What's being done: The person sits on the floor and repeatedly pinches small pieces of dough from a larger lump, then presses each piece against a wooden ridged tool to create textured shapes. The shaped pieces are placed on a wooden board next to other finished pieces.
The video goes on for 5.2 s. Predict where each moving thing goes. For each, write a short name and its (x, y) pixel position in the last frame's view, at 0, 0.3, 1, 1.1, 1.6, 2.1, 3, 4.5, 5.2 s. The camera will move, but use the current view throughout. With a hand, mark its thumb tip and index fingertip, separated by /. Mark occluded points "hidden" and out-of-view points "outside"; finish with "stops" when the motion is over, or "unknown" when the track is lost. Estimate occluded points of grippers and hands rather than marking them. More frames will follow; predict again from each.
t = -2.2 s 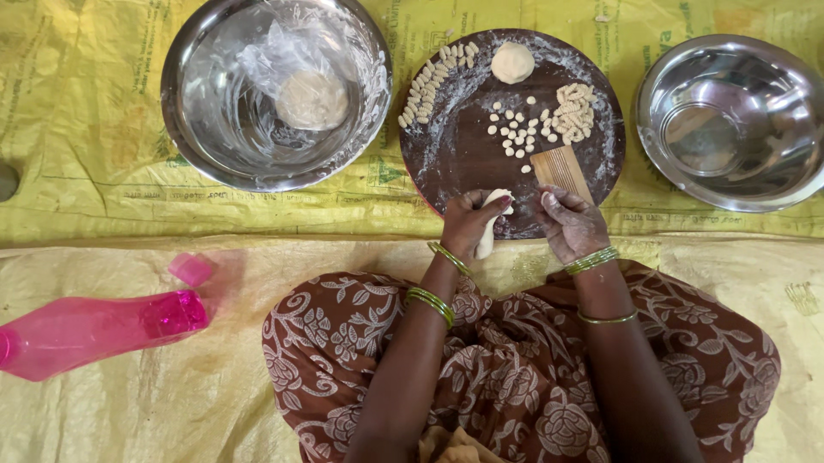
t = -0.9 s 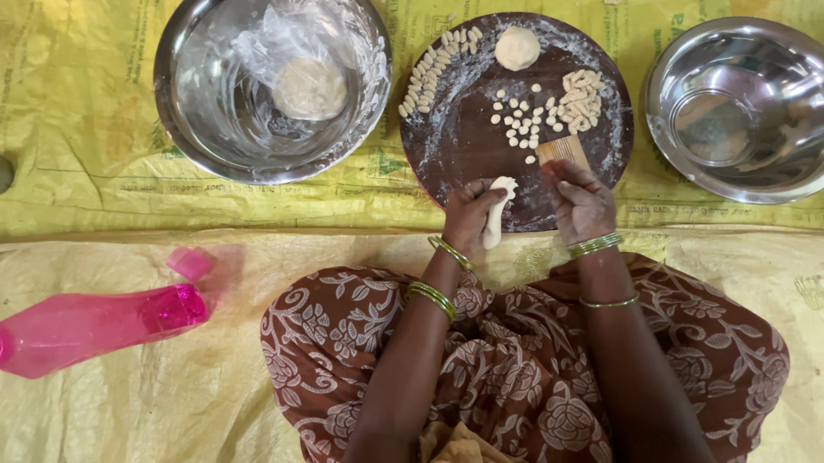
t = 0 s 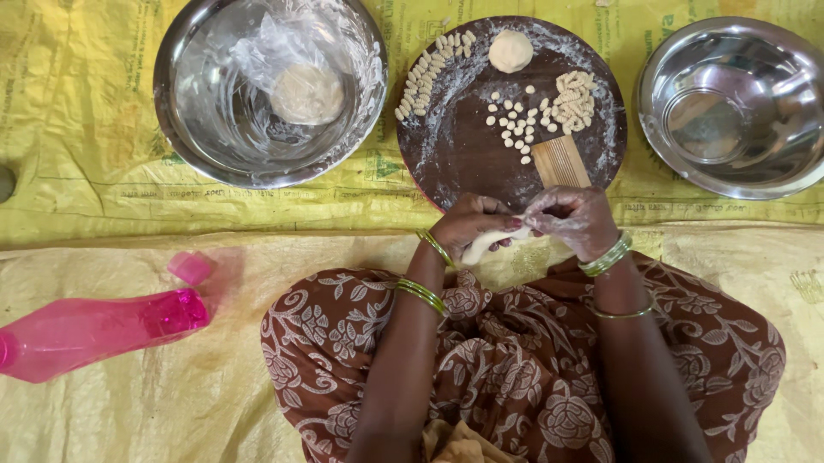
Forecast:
elongated strip of dough: (489, 240) (492, 238) (498, 239) (498, 240) (498, 239) (498, 237) (496, 218) (512, 198) (495, 189)
left hand: (516, 225)/(516, 220) (518, 222)/(516, 218) (524, 225)/(521, 224) (524, 224)/(520, 223) (525, 223)/(521, 223) (526, 224)/(521, 223) (509, 196)/(507, 194) (524, 198)/(516, 188) (507, 190)/(499, 183)
right hand: (529, 212)/(533, 212) (539, 184)/(543, 185) (578, 176)/(573, 173) (587, 170)/(575, 178) (573, 181)/(573, 175) (576, 180)/(571, 173) (576, 172)/(586, 142) (539, 202)/(535, 211) (564, 190)/(552, 187)

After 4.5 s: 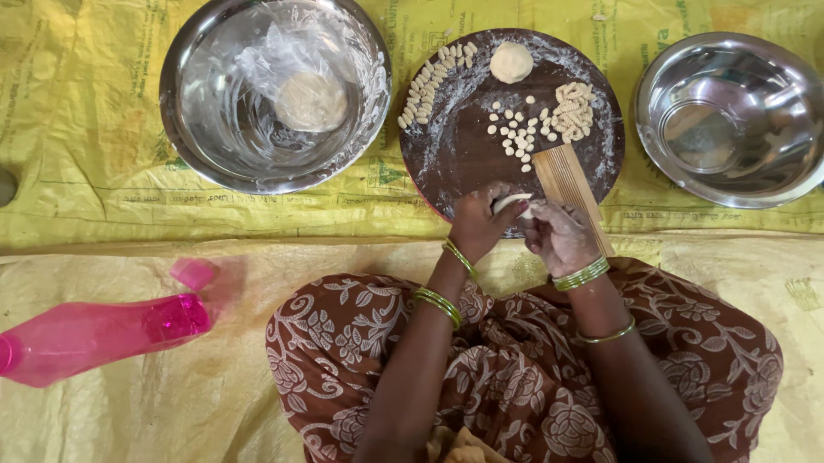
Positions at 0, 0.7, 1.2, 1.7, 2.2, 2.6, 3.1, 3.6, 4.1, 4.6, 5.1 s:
elongated strip of dough: (510, 203) (493, 194) (494, 195) (493, 197) (493, 196) (493, 197) (478, 217) (489, 222) (487, 242) (489, 236) (489, 226)
small dough piece: hidden (547, 196) (552, 186) (557, 185) (563, 185) hidden hidden hidden hidden hidden hidden
left hand: (521, 203)/(514, 193) (505, 195)/(497, 189) (506, 197)/(497, 191) (507, 198)/(497, 192) (506, 198)/(497, 194) (504, 195)/(496, 192) (481, 190)/(480, 190) (499, 197)/(500, 194) (514, 223)/(508, 210) (514, 218)/(510, 215) (507, 200)/(505, 198)
right hand: (537, 206)/(533, 216) (560, 195)/(549, 192) (557, 194)/(553, 186) (560, 188)/(552, 185) (564, 190)/(562, 187) (567, 189)/(564, 188) (567, 171)/(566, 167) (544, 195)/(538, 182) (519, 231)/(522, 215) (526, 202)/(533, 202) (565, 199)/(562, 190)

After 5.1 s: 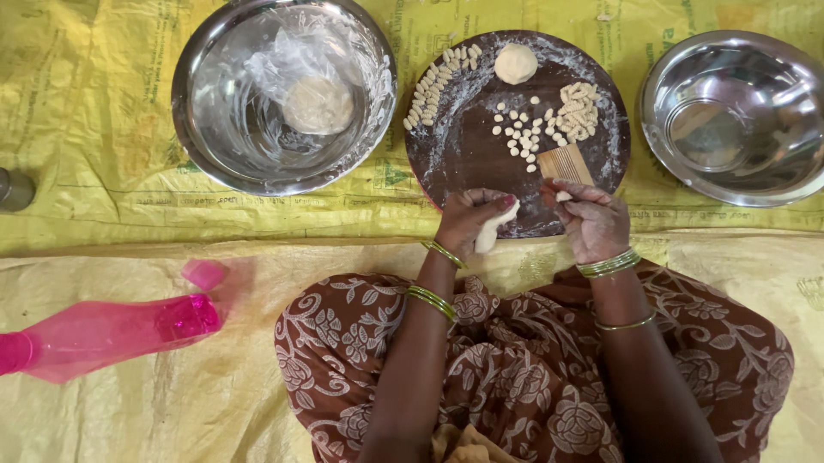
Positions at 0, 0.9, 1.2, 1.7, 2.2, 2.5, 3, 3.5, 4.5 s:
elongated strip of dough: (493, 225) (468, 206) (467, 206) (486, 208) (502, 207) (503, 208) (510, 209) (470, 202) (464, 166)
small dough piece: hidden hidden hidden hidden hidden hidden hidden (594, 169) (616, 181)
left hand: (510, 199)/(508, 197) (463, 182)/(468, 181) (468, 182)/(468, 180) (494, 189)/(492, 181) (512, 203)/(510, 189) (517, 204)/(514, 193) (518, 203)/(517, 191) (473, 189)/(469, 181) (485, 220)/(482, 192)
right hand: (568, 196)/(565, 187) (583, 182)/(577, 182) (576, 186)/(568, 184) (582, 183)/(583, 162) (517, 209)/(522, 186) (532, 194)/(533, 188) (558, 191)/(558, 189) (607, 182)/(602, 169) (636, 176)/(622, 172)

